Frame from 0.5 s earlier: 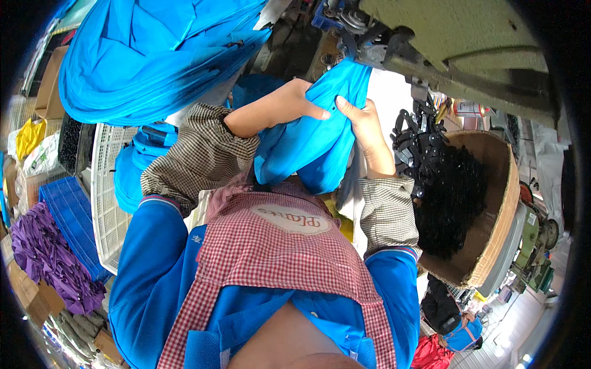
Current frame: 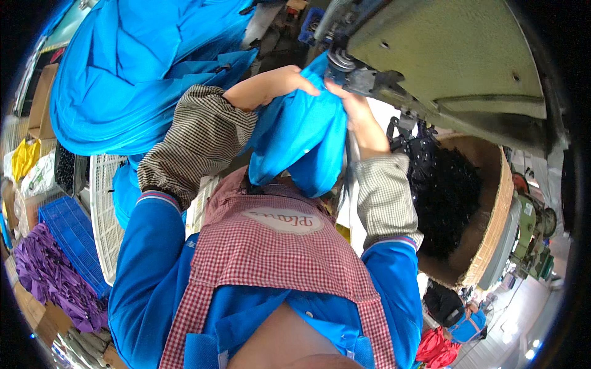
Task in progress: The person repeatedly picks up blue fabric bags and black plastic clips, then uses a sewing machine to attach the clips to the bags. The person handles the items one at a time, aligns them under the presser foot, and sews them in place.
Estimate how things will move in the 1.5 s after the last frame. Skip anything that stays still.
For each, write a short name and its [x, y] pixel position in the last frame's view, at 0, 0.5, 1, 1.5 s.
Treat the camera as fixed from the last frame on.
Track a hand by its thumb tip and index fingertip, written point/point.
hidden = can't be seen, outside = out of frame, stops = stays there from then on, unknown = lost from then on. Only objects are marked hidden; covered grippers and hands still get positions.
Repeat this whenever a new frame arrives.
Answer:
blue fabric bag: [300, 134] [312, 129] [299, 138] [296, 130]
left hand: [316, 91]/[318, 91] [311, 106]/[303, 102] [314, 110]/[315, 108] [305, 99]/[313, 92]
right hand: [324, 82]/[323, 76] [393, 130]/[395, 128] [330, 100]/[329, 109] [349, 115]/[351, 103]

